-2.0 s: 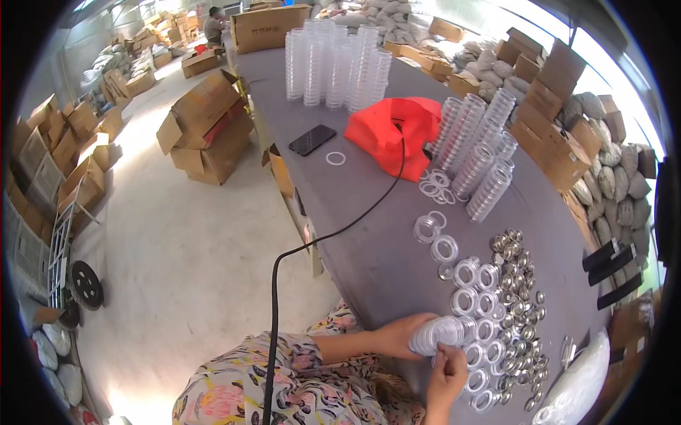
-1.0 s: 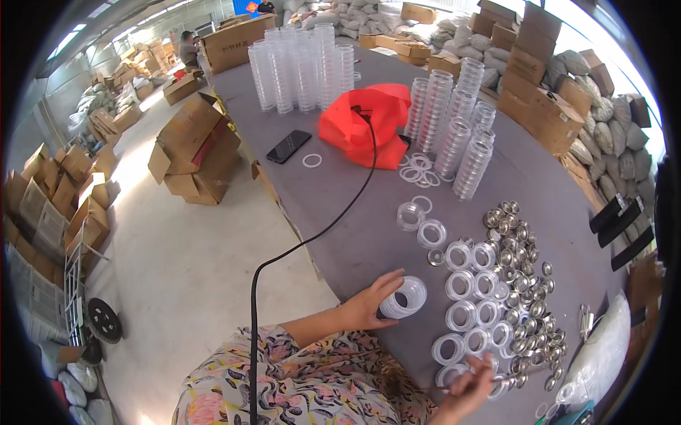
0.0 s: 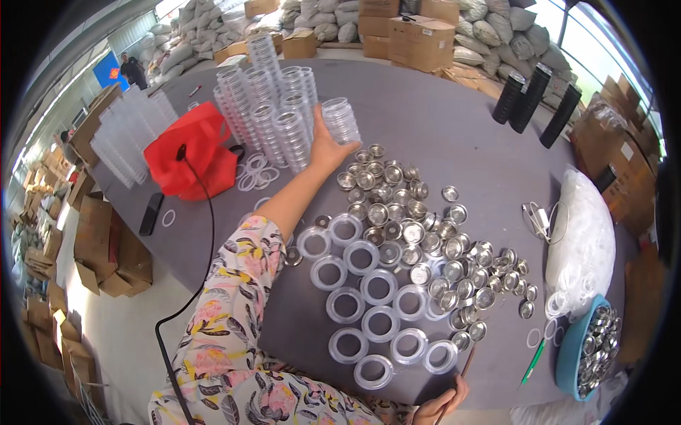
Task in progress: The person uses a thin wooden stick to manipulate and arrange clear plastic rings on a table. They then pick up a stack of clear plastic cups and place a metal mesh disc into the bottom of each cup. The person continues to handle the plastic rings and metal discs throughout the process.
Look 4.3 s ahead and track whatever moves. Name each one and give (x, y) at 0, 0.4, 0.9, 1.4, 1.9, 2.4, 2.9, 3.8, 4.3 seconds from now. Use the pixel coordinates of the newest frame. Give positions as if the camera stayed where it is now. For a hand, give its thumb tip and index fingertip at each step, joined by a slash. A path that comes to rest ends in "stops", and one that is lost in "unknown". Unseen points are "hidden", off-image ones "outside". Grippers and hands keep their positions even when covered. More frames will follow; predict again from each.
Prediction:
short stack of clear plastic rings: (340, 122) (344, 138) (340, 151) stops
thin wooden stick: (460, 380) (457, 381) (459, 386) (459, 392) (374, 354) (368, 345) (370, 353) (362, 337) (397, 380)
clear plastic ring: (279, 234) (279, 234) (280, 233) (295, 287) (318, 339) (320, 338) (321, 338) (318, 336) (317, 334)
left hand: (355, 143)/(315, 103) (355, 157)/(324, 123) (269, 224)/(264, 209) (285, 307)/(291, 298) (320, 357)/(311, 316) (322, 359)/(312, 317) (314, 359)/(309, 344) (317, 359)/(309, 321) (316, 287)/(321, 279)
right hand: (452, 390)/(456, 377) (448, 391)/(453, 378) (457, 387)/(460, 374) (469, 399)/(455, 378) (371, 330)/(348, 359) (337, 318)/(333, 340) (364, 328)/(346, 361) (353, 313)/(332, 341) (400, 355)/(368, 374)

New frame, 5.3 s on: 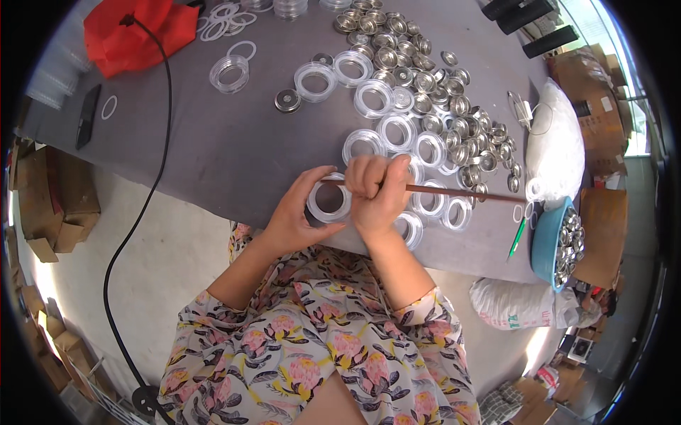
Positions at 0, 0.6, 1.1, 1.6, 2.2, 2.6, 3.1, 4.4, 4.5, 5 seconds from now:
thin wooden stick: (424, 189) (430, 198) (475, 250) (476, 246) (444, 184) (435, 173) (470, 231) (472, 220) (465, 213) (466, 172)
clear plastic ring: (330, 198) (334, 191) (350, 197) hidden hidden hidden hidden hidden hidden hidden
clear plastic ring: (315, 82) (315, 82) (321, 90) (335, 198) (336, 198) (332, 204) (337, 183) hidden hidden hidden
clear plastic ring: (352, 68) (352, 68) (352, 68) (352, 68) (352, 68) (352, 68) (352, 68) (345, 185) stops
left hand: (340, 225)/(331, 168) (331, 208)/(324, 149) (312, 110)/(320, 95) (317, 228)/(340, 216) (347, 227)/(332, 166) (348, 227)/(333, 169) (330, 185)/(325, 129) (341, 218)/(354, 175) (350, 216)/(344, 150) (354, 221)/(345, 157)
right hand: (408, 159)/(374, 198) (420, 164)/(380, 199) (465, 211)/(417, 236) (486, 214)/(436, 239) (418, 146)/(384, 191) (387, 142)/(363, 198) (470, 191)/(429, 228) (475, 182)/(429, 226) (468, 174)/(425, 224) (420, 132)/(402, 192)

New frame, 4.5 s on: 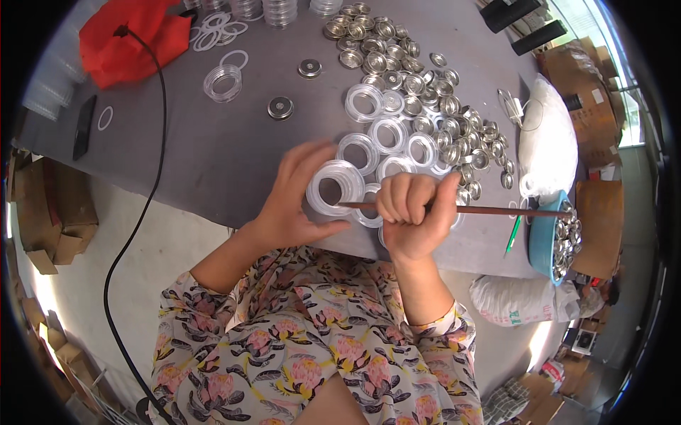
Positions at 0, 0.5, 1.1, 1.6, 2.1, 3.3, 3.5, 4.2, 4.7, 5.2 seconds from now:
thin wooden stick: (458, 209) (456, 169) (483, 225) (471, 228) (469, 261) (456, 264) (456, 264) (472, 217) (455, 176) (449, 162)
clear plastic ring: (356, 154) (356, 154) (356, 154) (356, 154) (356, 154) (341, 142) (343, 143) (342, 189) stops
left hand: (345, 218)/(338, 154) (350, 223)/(339, 161) (326, 170)/(339, 142) (311, 131)/(320, 120) (239, 65)/(233, 64) (312, 143)/(322, 117) (314, 165)/(347, 120) (344, 225)/(353, 154) (356, 224)/(348, 156) (357, 225)/(346, 155)
right hand: (458, 171)/(419, 222) (409, 132)/(395, 192) (501, 193)/(451, 225) (510, 225)/(461, 209) (481, 260)/(466, 246) (469, 256)/(454, 241) (468, 252)/(456, 240) (483, 180)/(434, 227) (446, 126)/(411, 184) (432, 122)/(402, 179)

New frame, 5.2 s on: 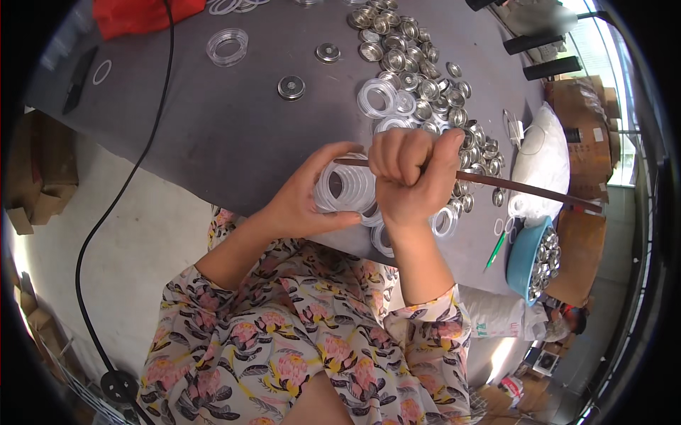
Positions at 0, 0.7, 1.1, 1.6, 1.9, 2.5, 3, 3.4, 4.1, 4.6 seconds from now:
thin wooden stick: (468, 177) (459, 183) (482, 249) (484, 263) (486, 258) (488, 194) (509, 191) (473, 177) (510, 195) (468, 173)
clear plastic ring: (371, 216) (371, 216) (371, 216) (378, 233) (355, 175) stops
left hand: (355, 223)/(354, 149) (357, 221)/(356, 147) (362, 249)/(379, 233) (355, 256)/(371, 249) (330, 204)/(349, 196) (358, 210)/(353, 135) (355, 210)/(353, 163) (361, 211)/(345, 173) (362, 210)/(356, 150) (365, 214)/(347, 168)
right hand: (461, 136)/(416, 185) (473, 143)/(425, 185) (513, 237)/(463, 246) (515, 254)/(469, 258) (520, 248)/(470, 256) (497, 152)/(445, 207) (537, 145)/(482, 207) (493, 134)/(443, 192) (546, 150)/(486, 204) (492, 127)/(445, 191)

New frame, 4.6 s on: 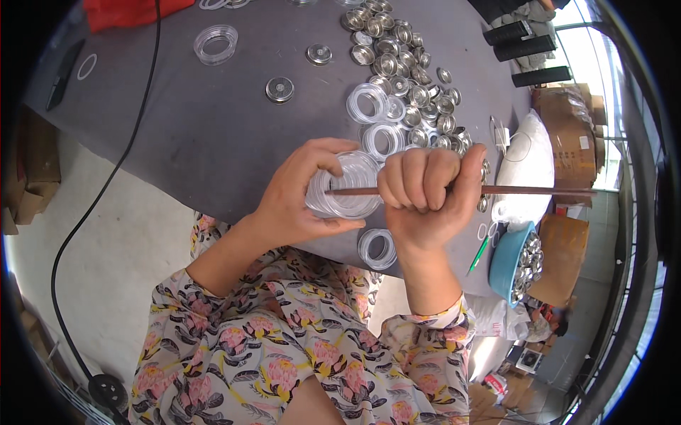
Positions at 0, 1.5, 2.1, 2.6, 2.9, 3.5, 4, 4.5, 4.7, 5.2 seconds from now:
thin wooden stick: (463, 190) (471, 215) (479, 191) (510, 226) (517, 263) (514, 245) (517, 223) (532, 155) (494, 172) (491, 172)
clear plastic ring: (345, 186) (346, 188) (349, 189) (369, 195) (369, 195) hidden hidden hidden hidden hidden
clear plastic ring: (377, 248) (377, 248) (377, 248) (377, 248) (378, 251) (355, 180) (350, 182) (352, 179) (361, 186) (365, 180)
left hand: (355, 224)/(339, 177) (356, 225)/(342, 161) (359, 224)/(342, 160) (352, 287)/(372, 269) (361, 276)/(380, 270) (345, 220)/(363, 170) (358, 223)/(349, 140) (364, 221)/(354, 143) (367, 221)/(356, 146) (372, 217)/(364, 142)
right hand: (490, 145)/(440, 207) (493, 168)/(437, 231) (483, 138)/(446, 210) (540, 196)/(478, 223) (551, 243)/(490, 256) (545, 210)/(488, 250) (515, 165)/(446, 210) (483, 98)/(437, 168) (482, 125)/(457, 200) (489, 122)/(455, 194)

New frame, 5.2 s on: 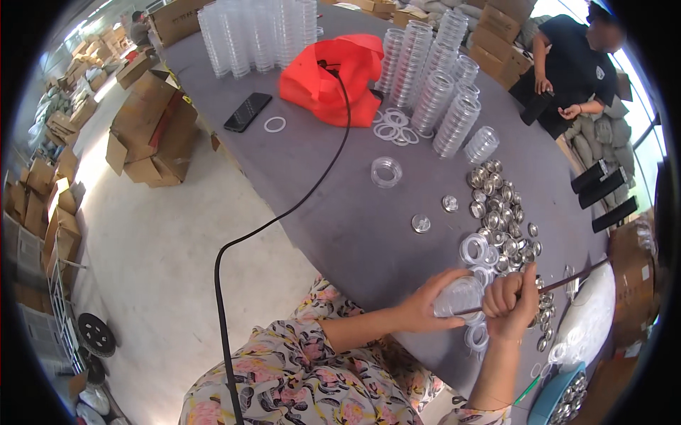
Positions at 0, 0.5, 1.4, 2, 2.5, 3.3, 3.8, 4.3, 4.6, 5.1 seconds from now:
thin wooden stick: (537, 291) (547, 343) (437, 296) (487, 391) (480, 398) (476, 400) (476, 400) (478, 400) (482, 403) (494, 359)
clear plastic ring: (461, 299) (460, 297) (401, 261) (423, 281) (423, 271) (434, 124) (424, 122) (438, 130) stops
clear plastic ring: (473, 249) (473, 249) (473, 249) (473, 249) (473, 249) (473, 249) (473, 249) (474, 249) (456, 260) (433, 323)
left hand: (458, 323)/(467, 272) (452, 321)/(460, 271) (410, 288)/(415, 239) (410, 308)/(422, 259) (407, 303)/(418, 270) (428, 172)/(417, 136) (422, 161)/(409, 134) (452, 252)/(466, 243) (434, 271)/(448, 268) (416, 339)/(435, 310)
right hand: (540, 260)/(514, 306) (553, 307)/(513, 334) (419, 301)/(416, 292) (503, 384)/(503, 367) (494, 394)/(492, 377) (489, 398)/(487, 380) (489, 399)/(484, 380) (490, 397)/(483, 378) (495, 402)/(483, 384) (499, 341)/(468, 354)

